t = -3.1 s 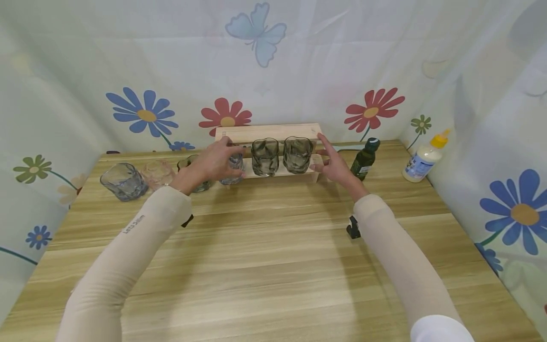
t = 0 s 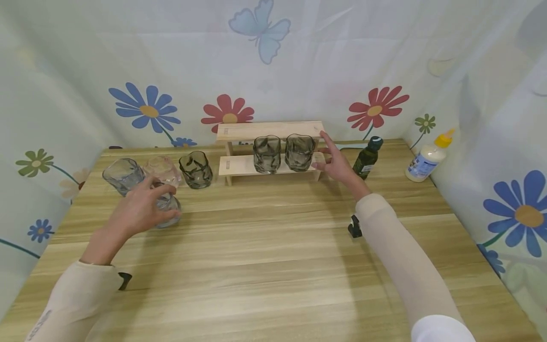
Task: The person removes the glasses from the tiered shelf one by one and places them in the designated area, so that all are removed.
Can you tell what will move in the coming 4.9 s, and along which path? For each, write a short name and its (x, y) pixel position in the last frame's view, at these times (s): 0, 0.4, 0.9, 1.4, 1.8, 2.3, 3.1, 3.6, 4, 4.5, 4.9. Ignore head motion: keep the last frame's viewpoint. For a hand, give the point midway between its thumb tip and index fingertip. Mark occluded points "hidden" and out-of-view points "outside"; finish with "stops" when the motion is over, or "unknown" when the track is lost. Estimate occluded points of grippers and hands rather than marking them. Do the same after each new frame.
blue-tinted glass tumbler: (163, 209) (149, 209) (135, 210) (127, 209) (124, 207) (120, 207) (120, 205) stops
left hand: (177, 202) (163, 203) (148, 202) (140, 199) (135, 195) (130, 195) (129, 193) (148, 175) (186, 167) (224, 163) (246, 161)

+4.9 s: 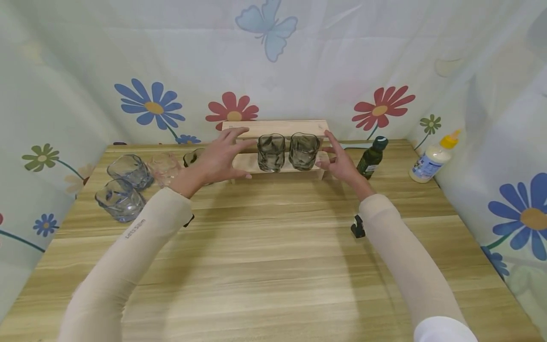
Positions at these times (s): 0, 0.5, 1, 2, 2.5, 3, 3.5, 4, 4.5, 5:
smoky green glass tumbler: (271, 153) (271, 153) (273, 153) (272, 154) (271, 156) (269, 157) (268, 159) (264, 161) (257, 169) (248, 179)
left hand: (250, 159) (269, 159) (277, 158) (282, 159) (283, 159) (283, 157) (280, 158) (275, 161) (267, 170) (257, 180)

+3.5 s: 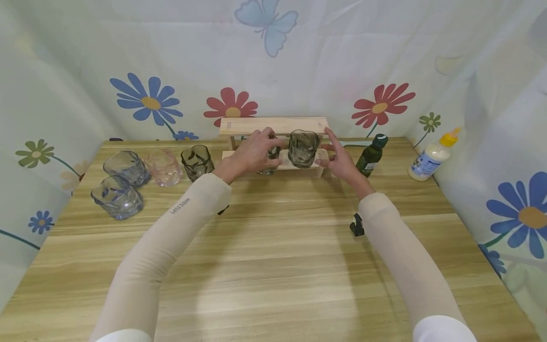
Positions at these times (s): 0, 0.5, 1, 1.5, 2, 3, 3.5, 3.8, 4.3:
smoky green glass tumbler: (267, 156) (263, 158) (256, 166) (246, 177) (230, 183) (189, 192) (172, 193) (167, 194) (164, 194)
left hand: (279, 156) (274, 159) (266, 167) (256, 177) (241, 184) (200, 188) (185, 189) (181, 190) (178, 191)

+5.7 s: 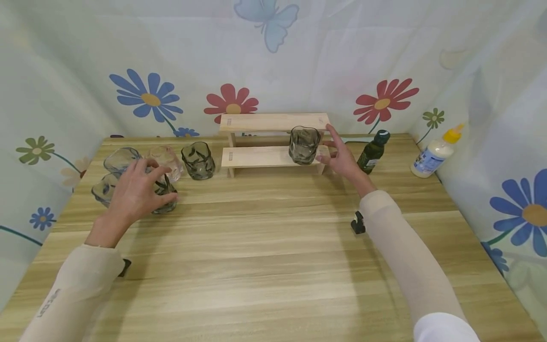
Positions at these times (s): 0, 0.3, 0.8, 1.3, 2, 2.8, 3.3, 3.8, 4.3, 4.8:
left hand: (172, 184) (184, 173) (228, 160) (265, 155) (290, 151) (305, 151) (308, 152) (307, 154) stops

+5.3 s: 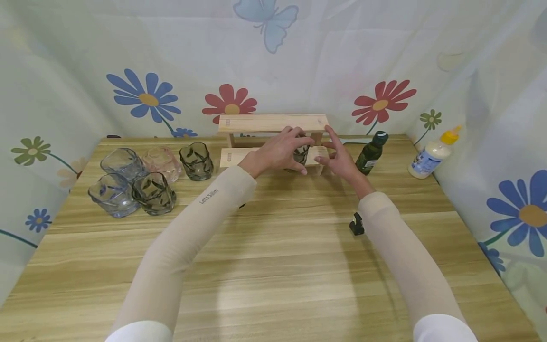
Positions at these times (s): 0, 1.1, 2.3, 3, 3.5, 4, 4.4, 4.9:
smoky green glass tumbler: (296, 152) (285, 160) (239, 179) (212, 189) (201, 191) (197, 192) stops
left hand: (305, 159) (296, 163) (250, 182) (224, 189) (212, 192) (207, 192) (205, 191) (203, 189)

